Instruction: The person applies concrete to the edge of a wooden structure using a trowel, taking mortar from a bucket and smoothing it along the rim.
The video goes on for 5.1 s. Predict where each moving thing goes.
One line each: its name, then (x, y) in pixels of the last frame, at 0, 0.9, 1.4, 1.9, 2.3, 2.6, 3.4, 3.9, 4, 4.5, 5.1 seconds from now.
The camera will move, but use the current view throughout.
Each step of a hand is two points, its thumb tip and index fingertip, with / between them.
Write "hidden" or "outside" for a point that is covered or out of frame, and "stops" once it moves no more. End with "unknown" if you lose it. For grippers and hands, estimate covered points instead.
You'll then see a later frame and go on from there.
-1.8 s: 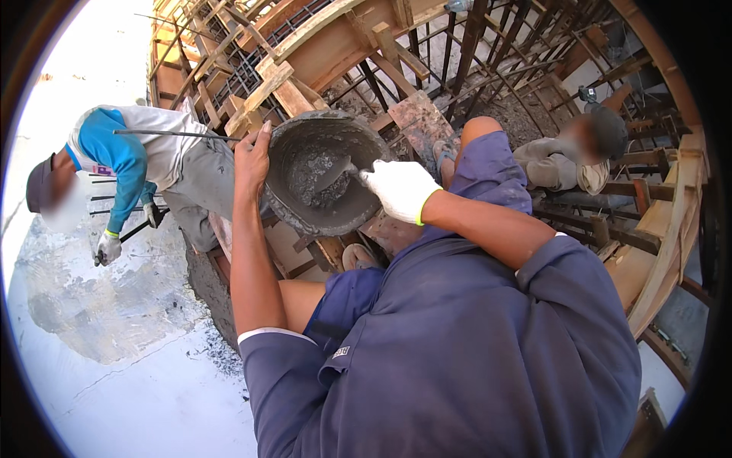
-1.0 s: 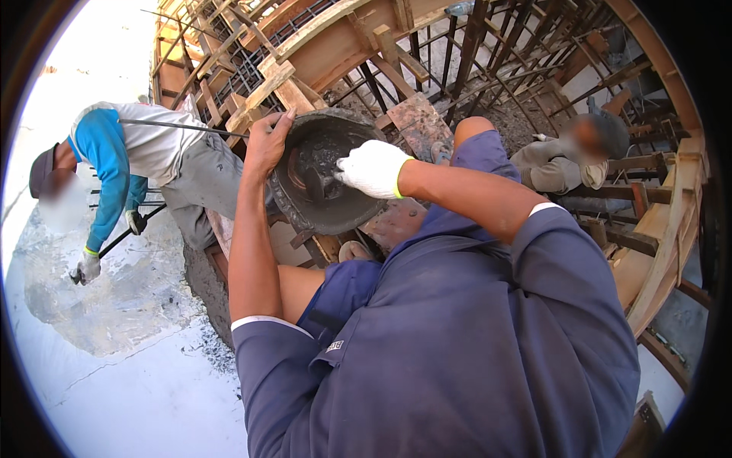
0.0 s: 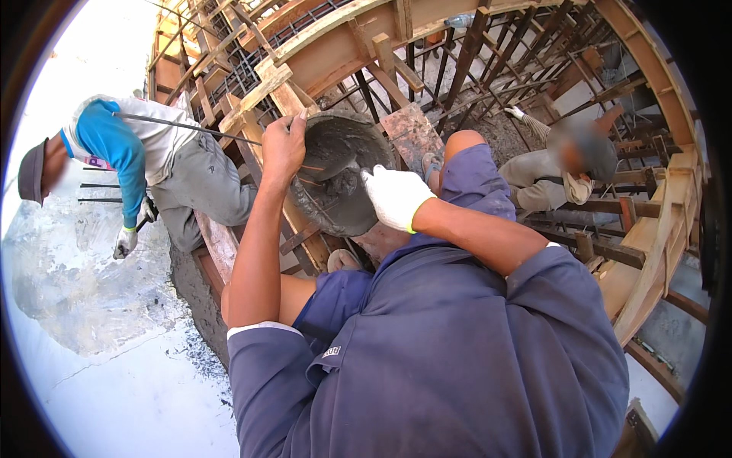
black mortar bucket with orange streaks: (340, 173) (343, 182) (343, 174) (349, 179) (352, 189) (339, 191) (255, 213) (207, 378) (217, 390) (221, 366) (300, 111)
wooden-handled trowel: (344, 165) (355, 181) (349, 140) (359, 147) (360, 160) (344, 162) (288, 169) (209, 273) (186, 294) (197, 266) (368, 187)
left hand: (304, 111)/(300, 125) (307, 121)/(302, 127) (311, 113)/(307, 126) (335, 117)/(325, 128) (342, 127)/(333, 132) (313, 134)/(312, 135) (198, 202)/(212, 204) (191, 414)/(199, 406) (211, 433)/(217, 423) (218, 413)/(223, 402) (223, 108)/(237, 107)
right hand: (375, 189)/(371, 173) (380, 199)/(378, 191) (388, 179)/(383, 163) (380, 183)/(381, 174) (380, 182)/(381, 180) (368, 185)/(386, 194) (326, 162)/(337, 168) (231, 269)/(227, 256) (207, 291)/(199, 282) (216, 259)/(219, 259) (392, 209)/(386, 208)

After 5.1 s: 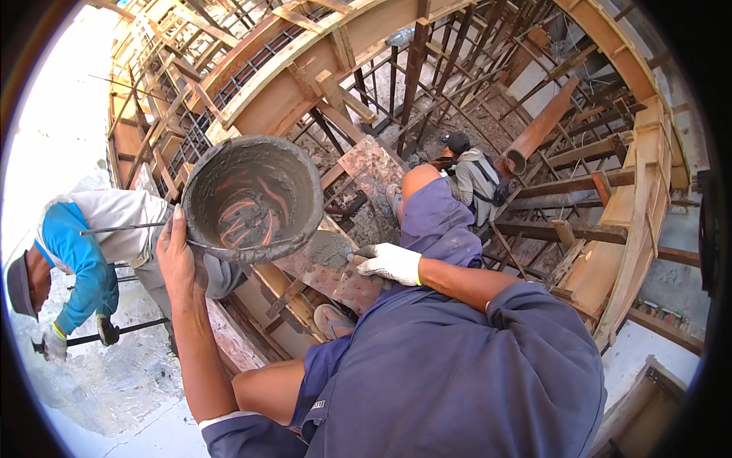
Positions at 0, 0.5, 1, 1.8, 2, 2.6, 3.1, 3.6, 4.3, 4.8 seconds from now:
black mortar bucket with orange streaks: (252, 198) (358, 127) (349, 158) (353, 150) stops
wooden-handled trowel: (334, 251) (345, 266) (355, 292) (367, 209) (325, 168) (170, 344) (254, 403) hidden hidden hidden
left hand: (180, 211)/(192, 203) (334, 142)/(336, 140) (338, 179)/(335, 178) (326, 152)/(324, 161) (313, 191)/(318, 203) (188, 354)/(198, 346) (253, 411)/(260, 413) (247, 406)/(251, 417) (221, 248)/(211, 241) (367, 281)/(344, 254)
right hand: (360, 270)/(355, 265) (363, 272)/(359, 256) (359, 273)/(358, 263) (374, 232)/(369, 219) (352, 211)/(348, 188) (303, 267)/(279, 247) (379, 252)/(373, 237) (429, 145)/(435, 152) (420, 138)/(415, 147) (410, 156)/(408, 162)

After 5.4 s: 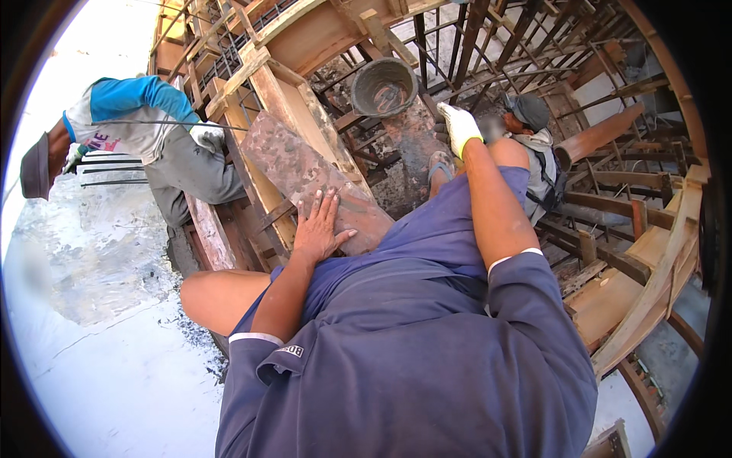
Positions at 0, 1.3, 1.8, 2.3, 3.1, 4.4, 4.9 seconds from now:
mortar bucket with wire handle: hidden (416, 90) (184, 198) (136, 293) (135, 253) (122, 257) (122, 257)
left hand: (353, 230)/(331, 194) (326, 178)/(304, 189) (278, 179)/(319, 154) (230, 256)/(241, 234) (244, 231)/(251, 220) (222, 123)/(215, 121) (263, 133)/(254, 116)
right hand: (440, 103)/(437, 110) (452, 65)/(449, 80) (186, 120)/(203, 138) (149, 258)/(158, 252) (166, 232)/(161, 214) (405, 159)/(406, 162) (406, 161)/(411, 164)

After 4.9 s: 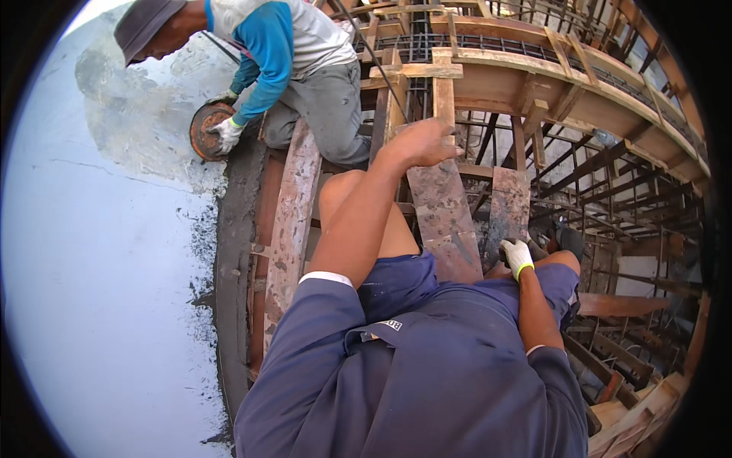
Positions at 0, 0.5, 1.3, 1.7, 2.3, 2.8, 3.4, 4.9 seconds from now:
mortar bucket with wire handle: hidden (566, 235) (519, 205) (520, 204) (521, 216) (445, 151) (301, 123) (234, 100)
left hand: (455, 152)/(449, 130) (427, 158)/(425, 138) (420, 157)/(414, 140) (409, 160)/(402, 143) (428, 182)/(425, 159) (412, 257)/(415, 238) (368, 243)/(372, 227) (396, 189)/(391, 169)
right hand: (502, 242)/(502, 245) (505, 233)/(507, 240) (532, 214)/(539, 227) (527, 206)/(533, 212) (551, 177)/(549, 198) (491, 88)/(480, 110) (251, 104)/(253, 97) (464, 227)/(474, 221)

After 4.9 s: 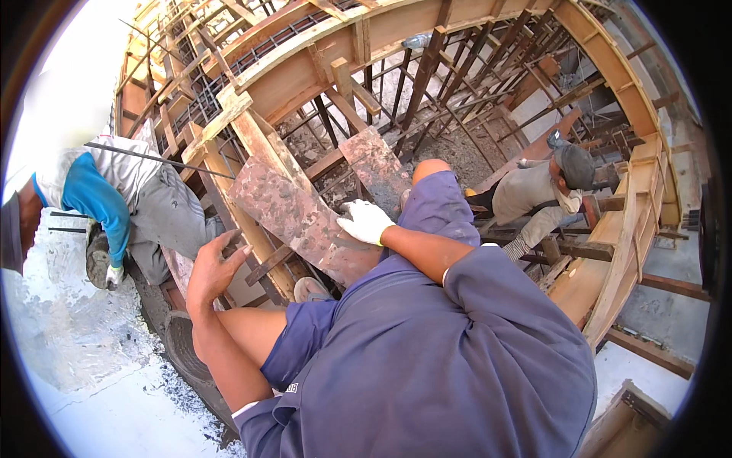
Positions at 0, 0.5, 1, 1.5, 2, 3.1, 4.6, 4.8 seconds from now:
wooden-handled trowel: (214, 404) (214, 404) (214, 404) (214, 404) (214, 404) (214, 404) (228, 401) (199, 402)
mortar bucket with wire handle: (186, 343) (186, 343) (186, 343) (186, 343) (201, 348) (212, 327) (251, 207) (230, 220)
left hand: (246, 250)/(234, 233) (253, 238)/(240, 224) (259, 236)/(246, 220) (253, 232)/(241, 220) (191, 386)/(195, 393) (206, 361)/(204, 362) (225, 404)/(228, 399) (213, 408)/(211, 402)
right hand: (338, 221)/(345, 208) (342, 216)/(345, 208) (346, 215)/(350, 207) (347, 211)/(351, 206) (350, 208)/(352, 207) (315, 195)/(313, 187) (293, 146)/(300, 137) (276, 144)/(278, 127)

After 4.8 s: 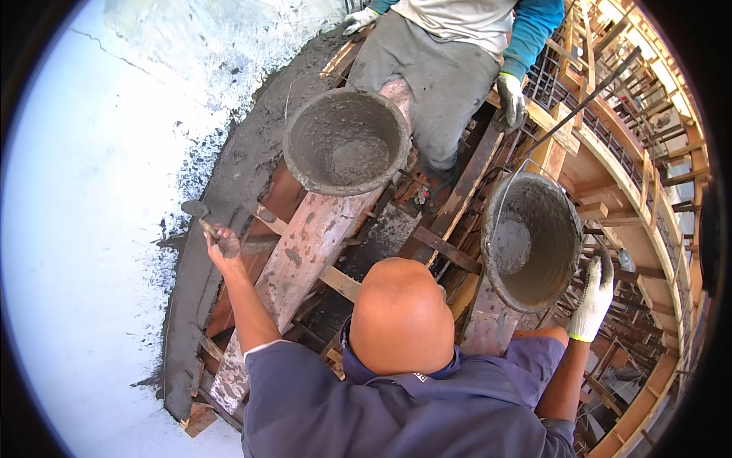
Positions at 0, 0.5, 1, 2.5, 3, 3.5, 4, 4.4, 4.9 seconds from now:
wooden-handled trowel: (200, 216) (411, 146) (558, 283) (577, 277) (554, 294) (553, 298) (539, 301) (572, 315) (620, 325)
mortar bucket with wire handle: (532, 242) (532, 242) (503, 222) (536, 275) (537, 274) (537, 285) (539, 282) (534, 213) (549, 256)
left hand: (202, 234)/(207, 228) (377, 330)/(383, 273) (488, 177)/(468, 161) (558, 256)/(568, 229) (563, 254)/(572, 224) (568, 273)/(580, 247) (570, 268)/(583, 244) (535, 185)/(531, 171) (538, 253)/(533, 243)
right hand: (593, 257)/(598, 245) (470, 303)/(465, 248) (534, 289)/(526, 291) (548, 302)/(551, 290) (538, 319)/(542, 307) (536, 306)/(529, 314) (534, 301)/(522, 298) (560, 340)/(547, 322) (596, 350)/(597, 333)

